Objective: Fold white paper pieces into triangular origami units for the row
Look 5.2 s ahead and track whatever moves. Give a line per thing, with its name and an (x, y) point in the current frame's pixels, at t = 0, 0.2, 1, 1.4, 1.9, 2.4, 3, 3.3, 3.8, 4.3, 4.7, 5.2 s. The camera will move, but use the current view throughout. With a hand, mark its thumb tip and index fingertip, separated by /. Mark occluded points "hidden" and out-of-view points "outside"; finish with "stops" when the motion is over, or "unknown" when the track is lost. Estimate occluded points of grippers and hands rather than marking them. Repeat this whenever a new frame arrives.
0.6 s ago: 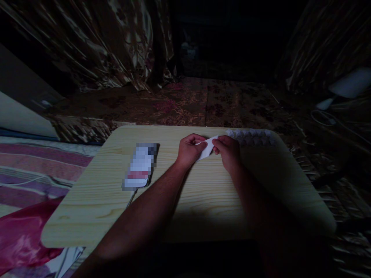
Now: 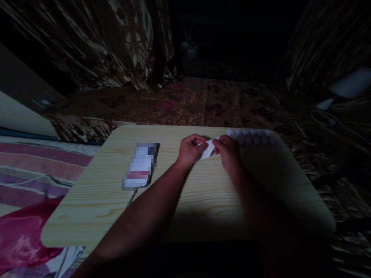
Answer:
left hand: (209, 144)/(206, 142) (210, 145)/(206, 142) (210, 145)/(206, 143) (209, 145)/(207, 142) (209, 144)/(206, 141) (209, 144)/(205, 138) (207, 143)/(205, 141) (206, 142)/(204, 140) (205, 142)/(202, 140) (206, 143)/(204, 140) (205, 142)/(201, 139) (203, 140)/(199, 137)
right hand: (213, 140)/(216, 144) (215, 138)/(217, 144) (217, 137)/(218, 142) (218, 137)/(218, 142) (212, 140)/(214, 148) (212, 140)/(215, 148) (211, 141)/(213, 148) (208, 144)/(211, 151) (206, 145)/(211, 153) (205, 146)/(205, 150) (205, 147)/(208, 153) (204, 149)/(207, 154)

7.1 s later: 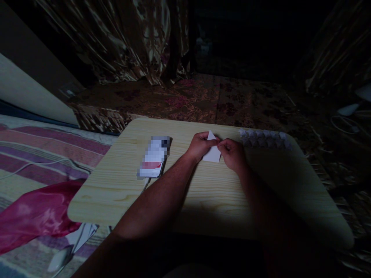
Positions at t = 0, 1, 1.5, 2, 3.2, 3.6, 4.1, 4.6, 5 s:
folded white paper: (212, 150) (212, 150) (212, 150) (216, 156) (214, 152) (218, 148) stops
left hand: (219, 143)/(218, 140) (208, 130)/(208, 130) (215, 136)/(212, 135) (222, 143)/(218, 143) (221, 142)/(219, 142) (221, 143)/(218, 139) (220, 144)/(221, 138) (217, 142)/(219, 139) (216, 141)/(219, 138)
right hand: (219, 145)/(219, 149) (217, 146)/(218, 151) (218, 146)/(220, 151) (220, 145)/(221, 148) (221, 144)/(220, 146) (224, 141)/(224, 143) (223, 142)/(225, 144) (224, 143)/(223, 140) (231, 133)/(227, 143)

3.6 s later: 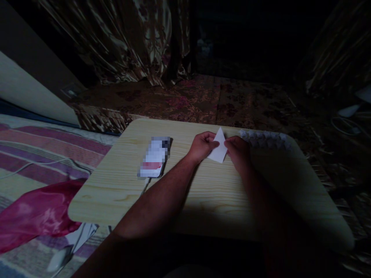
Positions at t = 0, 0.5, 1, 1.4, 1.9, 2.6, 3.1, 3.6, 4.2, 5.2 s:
left hand: (221, 144)/(219, 140) (221, 144)/(221, 139) (218, 143)/(219, 140) (217, 141)/(219, 139) (216, 140)/(220, 138) (213, 138)/(216, 136) (214, 139)/(216, 136) (222, 145)/(220, 141) (220, 141)/(217, 138) (221, 142)/(219, 139)
right hand: (224, 142)/(224, 143) (223, 143)/(225, 144) (224, 143)/(223, 141) (232, 134)/(227, 144) (223, 144)/(224, 146) stops

